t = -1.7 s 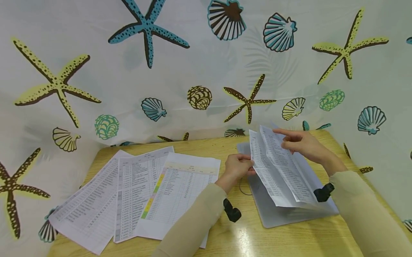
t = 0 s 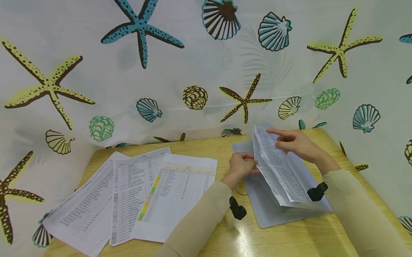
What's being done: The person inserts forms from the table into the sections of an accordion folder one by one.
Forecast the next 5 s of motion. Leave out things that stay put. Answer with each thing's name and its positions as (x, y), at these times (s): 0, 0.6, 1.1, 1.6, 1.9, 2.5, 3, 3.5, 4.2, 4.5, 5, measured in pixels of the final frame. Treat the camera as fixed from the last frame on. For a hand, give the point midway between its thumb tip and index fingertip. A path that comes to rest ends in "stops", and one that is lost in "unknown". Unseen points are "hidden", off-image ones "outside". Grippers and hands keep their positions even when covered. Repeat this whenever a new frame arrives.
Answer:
form with yellow and green margin: (176, 198) (176, 198) (176, 198) (176, 198) (176, 198) (176, 198) (176, 198) (176, 198) (176, 198) (182, 201) (185, 201)
left hand: (241, 156) (240, 156) (238, 156) (230, 158) (218, 160) (189, 165) (164, 166) (148, 171) (148, 174) (151, 176) (153, 179)

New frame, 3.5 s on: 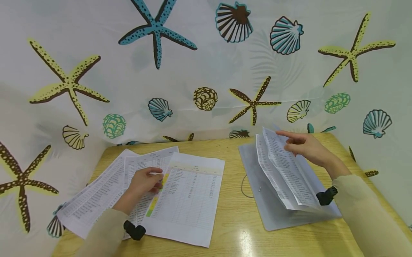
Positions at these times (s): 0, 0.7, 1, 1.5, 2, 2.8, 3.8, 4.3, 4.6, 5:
form with yellow and green margin: (186, 197) (186, 197) (190, 198) (193, 199) (196, 198) (197, 196) (213, 183) (220, 181) (224, 178) (231, 172)
left hand: (157, 169) (156, 171) (159, 174) (161, 176) (163, 177) (167, 174) (181, 166) (187, 164) (189, 161) (194, 159)

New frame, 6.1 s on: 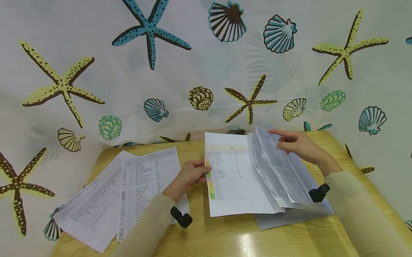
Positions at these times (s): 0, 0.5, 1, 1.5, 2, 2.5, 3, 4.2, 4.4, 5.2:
form with yellow and green margin: (239, 172) (244, 172) (243, 169) (249, 172) (251, 174) (253, 174) (255, 175) (257, 175) stops
left hand: (200, 162) (204, 162) (204, 159) (209, 161) (210, 162) (216, 162) (220, 162) (228, 162) (230, 161) (232, 160)

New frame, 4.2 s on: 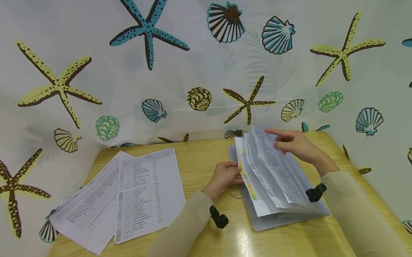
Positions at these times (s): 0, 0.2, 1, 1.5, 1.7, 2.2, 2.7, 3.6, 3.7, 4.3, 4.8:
left hand: (226, 163) (228, 162) (230, 160) (228, 161) (223, 161) (198, 162) (167, 160) (120, 170) (117, 172) (117, 179) (120, 178)

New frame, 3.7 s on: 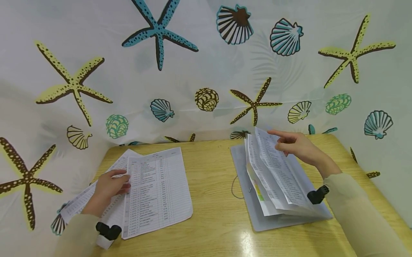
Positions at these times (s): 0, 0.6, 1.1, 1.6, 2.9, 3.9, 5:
form with grey-bordered table: (156, 190) (157, 190) (160, 191) (168, 187) (202, 180) (215, 178) (224, 177)
left hand: (125, 169) (124, 176) (127, 175) (137, 172) (170, 161) (182, 159) (187, 162)

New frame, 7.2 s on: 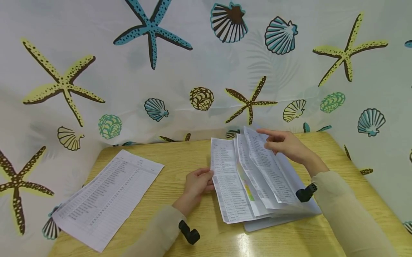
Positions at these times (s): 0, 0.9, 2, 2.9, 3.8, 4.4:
left hand: (201, 166) (210, 168) (216, 167) (220, 168) (223, 167) (200, 162)

